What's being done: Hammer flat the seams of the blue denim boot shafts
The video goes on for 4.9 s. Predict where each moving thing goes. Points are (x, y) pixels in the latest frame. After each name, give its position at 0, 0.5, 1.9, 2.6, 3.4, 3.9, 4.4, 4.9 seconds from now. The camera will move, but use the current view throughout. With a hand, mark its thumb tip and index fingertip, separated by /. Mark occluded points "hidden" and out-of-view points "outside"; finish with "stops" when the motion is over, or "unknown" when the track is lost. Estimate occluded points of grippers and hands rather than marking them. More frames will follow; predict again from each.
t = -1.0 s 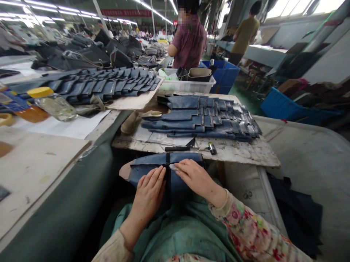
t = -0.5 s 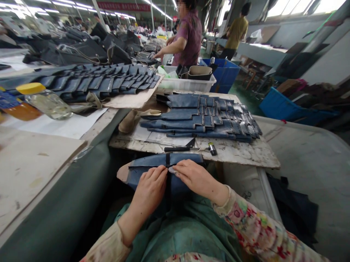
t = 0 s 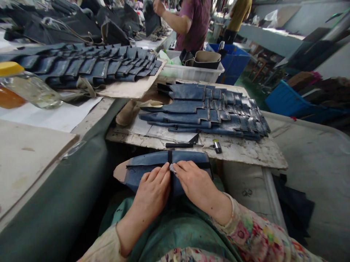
blue denim boot shaft with black seam tape: (170, 171) (169, 177) (167, 178) (179, 170) (167, 178) (166, 181) (166, 179) (168, 178)
small mallet with black grip: (194, 146) (194, 146) (194, 146) (197, 145) (141, 169) (144, 189) (147, 186) (194, 144)
small white seam scraper: (173, 168) (185, 168) (146, 169) (189, 176) (193, 180) (192, 181) (194, 179) (203, 188)
left hand: (167, 181)/(171, 173) (161, 181)/(165, 171) (129, 182)/(131, 169) (184, 148)/(183, 144) (116, 207)/(117, 202) (119, 218)/(117, 219) (123, 214)/(125, 215) (182, 149)/(174, 148)
right hand: (178, 173)/(172, 166) (192, 174)/(183, 168) (153, 176)/(146, 171) (195, 186)/(188, 176) (200, 190)/(193, 179) (200, 191)/(192, 179) (200, 190)/(193, 178) (211, 193)/(202, 181)

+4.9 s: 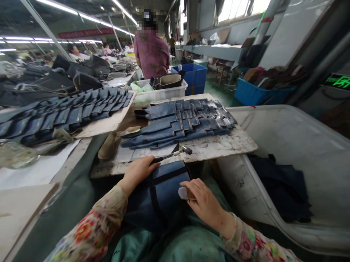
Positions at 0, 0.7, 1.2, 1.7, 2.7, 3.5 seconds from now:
blue denim boot shaft with black seam tape: (156, 195) (154, 195) (123, 207) (150, 111) (266, 171) (266, 171)
blue denim boot shaft with black seam tape: (153, 137) (153, 137) (153, 137) (153, 137) (152, 137) (145, 148)
small mallet with black grip: (170, 155) (160, 155) stops
small white seam scraper: (183, 193) (188, 162) (79, 192) (300, 39) (165, 128) (156, 145)
left hand: (160, 163)/(155, 164) (105, 205)/(106, 195) unknown
right hand: (191, 194)/(180, 187) (181, 167)/(188, 171) (78, 204)/(103, 196) (261, 36)/(237, 51) (165, 129)/(167, 126) (160, 143)/(156, 143)

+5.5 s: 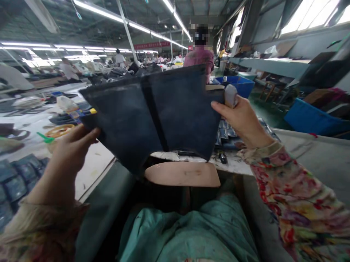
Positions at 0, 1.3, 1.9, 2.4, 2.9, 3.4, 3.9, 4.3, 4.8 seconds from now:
blue denim boot shaft with black seam tape: (153, 120) (187, 182) (185, 180) stops
small white seam scraper: (230, 95) (226, 152) (226, 191) (226, 192) (226, 192) (227, 193) (229, 191) (228, 174) (214, 171)
right hand: (211, 106)/(213, 107) (221, 157)/(218, 156) (226, 191)/(218, 179) (227, 192)/(218, 180) (227, 192)/(218, 180) (227, 193)/(219, 179) (231, 191)/(222, 178) (228, 178)/(227, 167) (217, 176)/(212, 171)

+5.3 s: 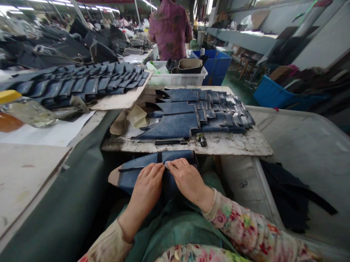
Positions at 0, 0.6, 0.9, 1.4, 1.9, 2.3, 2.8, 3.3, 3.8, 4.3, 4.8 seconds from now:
blue denim boot shaft with black seam tape: (160, 173) (160, 177) (161, 177) (160, 178) (160, 176) (160, 172) (161, 174) (159, 181) (158, 180) (155, 181) (159, 180)
small white seam scraper: (167, 164) (166, 168) (165, 168) (165, 168) (164, 169) (163, 163) (179, 161) (163, 167) (145, 167) (120, 169) (158, 167)
left hand: (159, 176)/(165, 167) (155, 187)/(160, 173) (155, 183)/(157, 170) (155, 174)/(157, 170) (156, 179)/(160, 171) (157, 179)/(161, 170) (158, 177)/(162, 168) (150, 180)/(154, 168) (141, 181)/(144, 170) (121, 183)/(120, 172) (124, 177)/(126, 170)
right hand: (172, 171)/(167, 165) (170, 173)/(166, 167) (167, 172)/(165, 169) (168, 171)/(164, 168) (167, 173)/(164, 169) (167, 169)/(161, 163) (184, 167)/(179, 160) (170, 171)/(163, 168) (152, 173)/(145, 170) (126, 176)/(122, 175) (163, 173)/(155, 171)

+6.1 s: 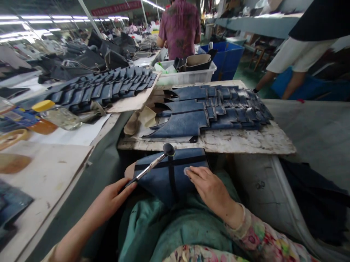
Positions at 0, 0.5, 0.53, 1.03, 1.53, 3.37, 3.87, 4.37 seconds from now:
blue denim boot shaft with black seam tape: (171, 175) (171, 175) (171, 175) (171, 176) (169, 175) hidden outside (341, 191)
small mallet with black grip: (149, 168) (139, 177) (137, 176) (146, 180) (174, 183) (248, 160) stops
small white seam scraper: (187, 171) (187, 171) (187, 171) (188, 172) (194, 185) hidden hidden outside
left hand: (137, 184)/(139, 184) (134, 201)/(133, 206) (133, 201)/(132, 207) (135, 200)/(134, 206) (163, 203)/(165, 197) unknown
right hand: (194, 180)/(185, 172) (193, 180)/(186, 172) (193, 180)/(186, 172) (194, 180)/(185, 172) (188, 193)/(186, 181) unknown

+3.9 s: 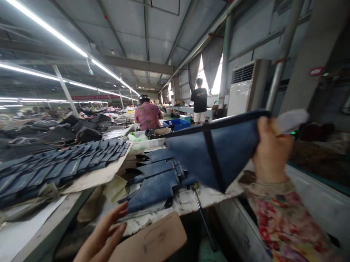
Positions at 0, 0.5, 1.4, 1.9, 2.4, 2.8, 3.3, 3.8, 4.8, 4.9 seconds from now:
blue denim boot shaft with black seam tape: (213, 151) (280, 216) (276, 226) stops
blue denim boot shaft with black seam tape: (156, 188) (155, 188) (154, 162) (148, 179) (141, 172) (120, 176) (62, 231) (120, 250) outside outside
small white seam scraper: (291, 120) (230, 157) (185, 183) (170, 177) (175, 171) (181, 164) (136, 173) (151, 190) (185, 207) (187, 214)
left hand: (120, 229)/(122, 212) (153, 209)/(156, 197) (135, 162)/(135, 159) (134, 164)/(135, 161) (105, 153)/(105, 149) (68, 177)/(66, 171) outside unknown
right hand: (260, 121)/(258, 130) (256, 190)/(255, 193) (180, 187)/(179, 185) (166, 176)/(166, 176) unknown

